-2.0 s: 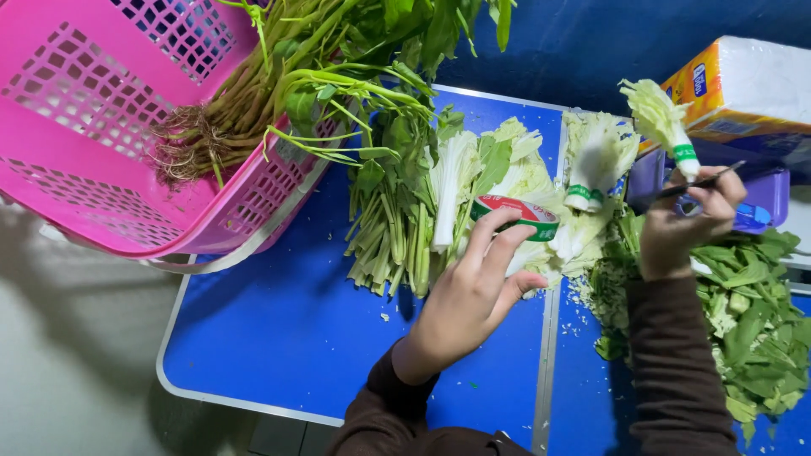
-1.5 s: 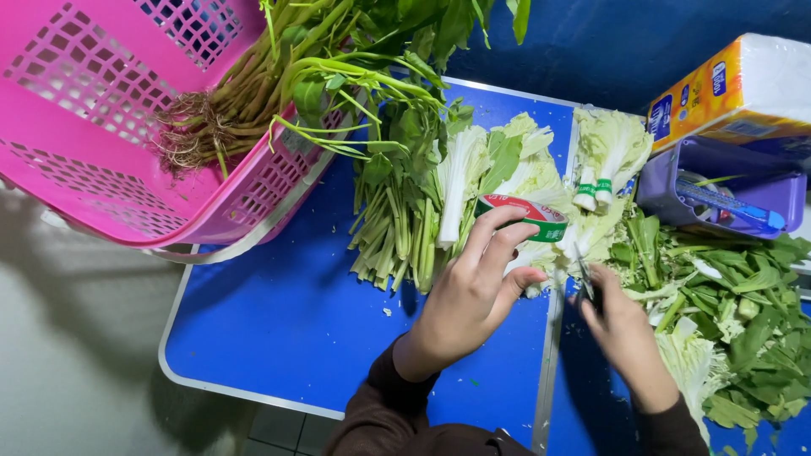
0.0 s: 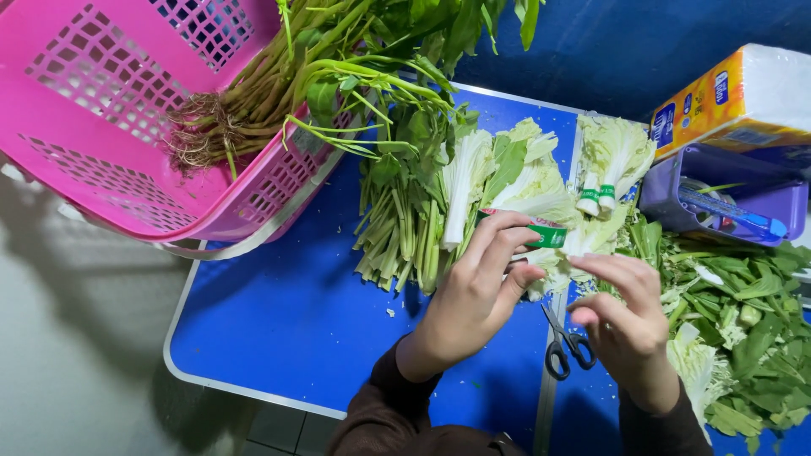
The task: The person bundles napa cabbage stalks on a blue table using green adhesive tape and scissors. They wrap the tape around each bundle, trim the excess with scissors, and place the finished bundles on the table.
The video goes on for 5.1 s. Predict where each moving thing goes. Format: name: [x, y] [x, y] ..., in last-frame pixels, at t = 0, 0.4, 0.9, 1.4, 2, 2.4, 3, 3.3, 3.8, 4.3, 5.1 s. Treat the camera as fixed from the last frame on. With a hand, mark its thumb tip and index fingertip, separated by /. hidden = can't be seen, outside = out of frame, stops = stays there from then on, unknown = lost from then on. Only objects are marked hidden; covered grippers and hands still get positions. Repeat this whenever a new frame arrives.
green tape roll: [526, 232] [561, 265] [563, 272] [572, 284] [623, 332] [592, 335] [562, 344] stops
napa cabbage stalks: [532, 204] [532, 204] [532, 204] [532, 204] [532, 204] [532, 204] [532, 204] [532, 204] [507, 213] [621, 282] [578, 293]
left hand: [539, 266]/[537, 239] [552, 285]/[561, 249] [542, 269]/[559, 248] [530, 276]/[565, 262] [549, 296]/[590, 288] [496, 262]/[504, 218] [458, 274]/[478, 245] [444, 287]/[460, 254] [444, 291]/[462, 253] [516, 290]/[516, 264] [555, 295]/[567, 267]
right hand: [571, 324]/[575, 311] [573, 283]/[587, 252] [568, 299]/[583, 276] [579, 290]/[582, 293] [658, 395]/[640, 368] [566, 319]/[574, 318] [527, 344]/[510, 346] [520, 322]/[511, 300] [498, 222]/[485, 203] [676, 274]/[700, 254] [578, 296]/[600, 278]

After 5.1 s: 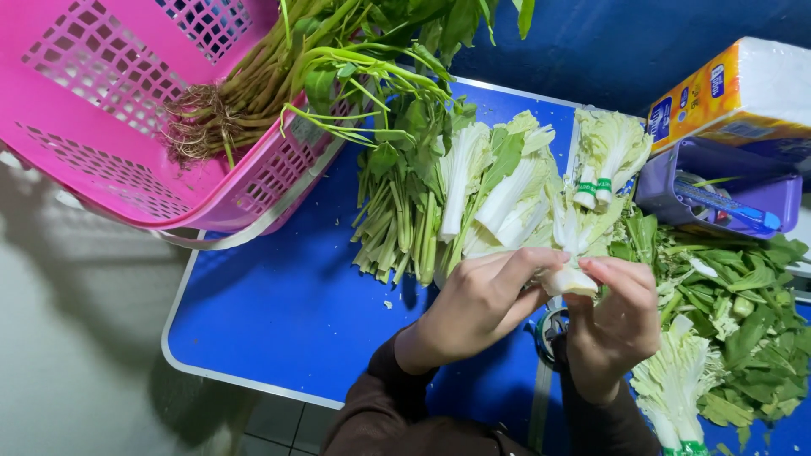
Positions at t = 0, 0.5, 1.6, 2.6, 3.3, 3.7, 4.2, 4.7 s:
green tape roll: [558, 337] [558, 337] [558, 337] [558, 337] [567, 325] [556, 314] [572, 295] [548, 326]
napa cabbage stalks: [565, 277] [561, 293] [573, 291] [563, 278] [571, 197] [563, 190] [555, 207] [509, 289]
left hand: [549, 286]/[560, 258] [541, 283]/[569, 266] [560, 291]/[586, 264] [545, 287]/[577, 248] [492, 237]/[538, 208] [498, 230]/[533, 206] [505, 237]/[521, 220] [542, 266]/[556, 258]
right hand: [571, 287]/[593, 269] [583, 285]/[595, 282] [586, 282]/[606, 286] [576, 279]/[631, 279] [586, 301]/[590, 292] [527, 315]/[537, 305] [563, 302]/[563, 305] [582, 304]/[584, 312]

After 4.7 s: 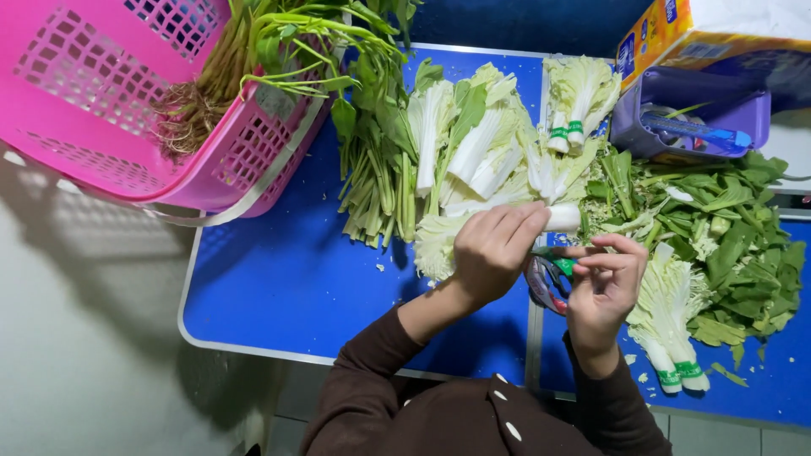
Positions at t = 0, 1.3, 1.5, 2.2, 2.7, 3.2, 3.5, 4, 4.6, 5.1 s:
green tape roll: [551, 281] [540, 273] [541, 269] [529, 278] [525, 277] [523, 275] [519, 263] [532, 265] [537, 241] [542, 266]
napa cabbage stalks: [488, 231] [488, 246] [485, 249] [486, 252] [482, 252] [478, 252] [475, 249] [477, 247] [491, 261] [488, 282]
left hand: [534, 219]/[547, 210] [533, 242]/[539, 232] [527, 242]/[538, 234] [530, 251]/[539, 243] [522, 252]/[533, 244] [521, 246]/[531, 244] [523, 255]/[527, 230] [508, 233]/[525, 222] [511, 233]/[514, 214] [517, 252]/[523, 230]
right hand: [581, 255]/[585, 263] [553, 262]/[553, 262] [542, 262]/[545, 263] [540, 244]/[545, 247] [538, 239]/[541, 235] [573, 248]/[577, 250] [507, 293]/[527, 265] [537, 286]/[526, 281] [539, 254]/[534, 246] [546, 253]/[538, 249]

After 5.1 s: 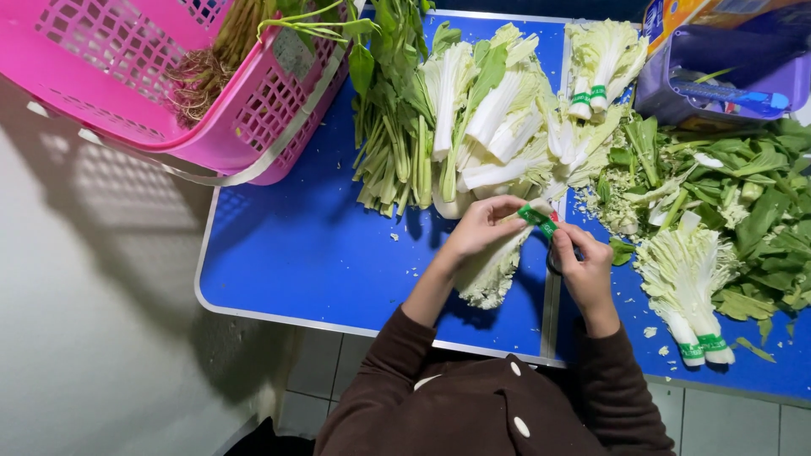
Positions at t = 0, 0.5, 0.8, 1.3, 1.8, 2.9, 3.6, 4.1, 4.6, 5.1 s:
green tape roll: [554, 241] [570, 217] [576, 223] [576, 219] [567, 216] [570, 220] [553, 231] [564, 231] [556, 227] [535, 223]
napa cabbage stalks: [499, 257] [506, 242] [507, 244] [504, 235] [497, 244] [498, 232] [478, 237] [491, 248] [496, 264] [498, 269]
left hand: [529, 226]/[534, 204] [544, 248]/[541, 219] [541, 250]/[543, 228] [533, 237]/[548, 228] [524, 226]/[529, 216] [538, 239]/[542, 227] [504, 221]/[512, 210] [507, 220]/[516, 217] [509, 223]/[521, 214] [513, 237]/[518, 219]
right hand: [557, 228]/[550, 224] [557, 245]/[557, 231] [558, 258]/[559, 242] [555, 250]/[556, 233] [548, 240]/[546, 230] [555, 240]/[559, 218] [545, 248]/[544, 240] [557, 251]/[554, 237] [545, 242]/[546, 231] [543, 247]/[555, 209]

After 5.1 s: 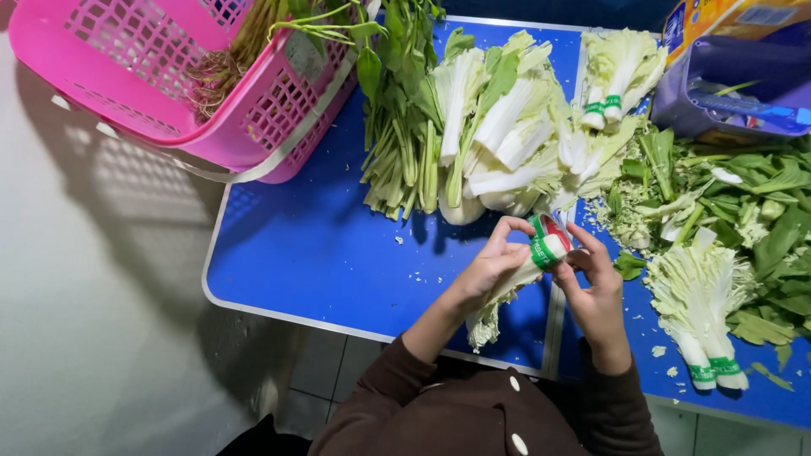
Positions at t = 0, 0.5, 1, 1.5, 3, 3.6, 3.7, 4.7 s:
green tape roll: [551, 237] [554, 234] [564, 230] [552, 243] [546, 245] [542, 250] [540, 248] [544, 260]
napa cabbage stalks: [511, 281] [520, 262] [510, 261] [502, 243] [499, 271] [493, 275] [487, 274] [493, 290]
left hand: [528, 250]/[533, 232] [541, 251]/[548, 234] [537, 248]/[553, 218] [506, 233]/[518, 203] [521, 236]/[519, 232] [526, 246]/[519, 243] [529, 247]/[521, 244] [511, 238]/[518, 238]
right hand: [558, 261]/[572, 224] [561, 256]/[563, 227] [567, 250]/[575, 222] [539, 264]/[541, 261] [556, 254]/[549, 255] [554, 254]/[547, 253] [554, 253]/[546, 250] [566, 273]/[579, 249]

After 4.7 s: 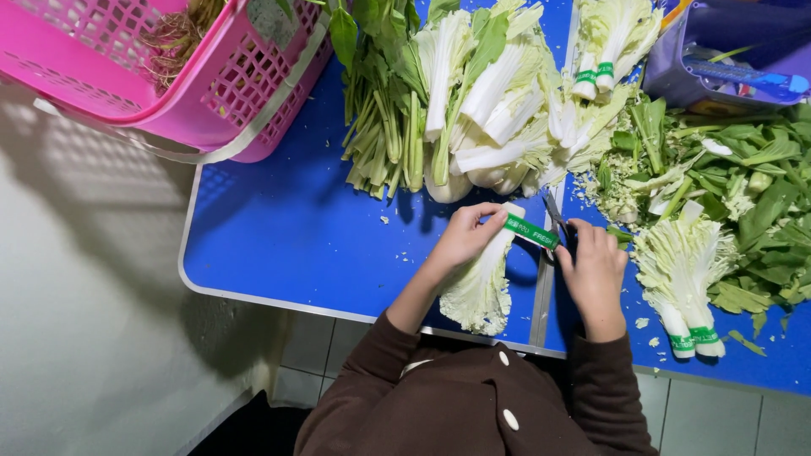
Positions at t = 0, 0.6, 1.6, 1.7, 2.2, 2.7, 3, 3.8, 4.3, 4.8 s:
green tape roll: [537, 237] [536, 236] [531, 227] [532, 226] [533, 228] [526, 221] [526, 220] [548, 225] [554, 225] [512, 196]
black-handled scissors: [560, 225] [585, 256] [581, 254] [564, 264] [577, 265] [581, 256] [574, 260] [519, 274] [519, 261] [547, 266]
left hand: [504, 215]/[511, 215] [502, 212]/[510, 213] [500, 207]/[509, 207] [499, 205]/[509, 206] [495, 204]/[507, 208] [487, 201]/[500, 200] [488, 199]/[501, 201] [502, 198]/[513, 199] [506, 199]/[519, 198] [486, 196]/[500, 200]
right hand: [559, 249]/[573, 224] [586, 276]/[598, 247] [589, 271]/[579, 242] [576, 281]/[555, 257] [581, 278]/[577, 253] [583, 275]/[594, 243] [577, 281]/[585, 246] [520, 287]/[523, 263] [515, 270]/[523, 253] [531, 288]/[547, 236]

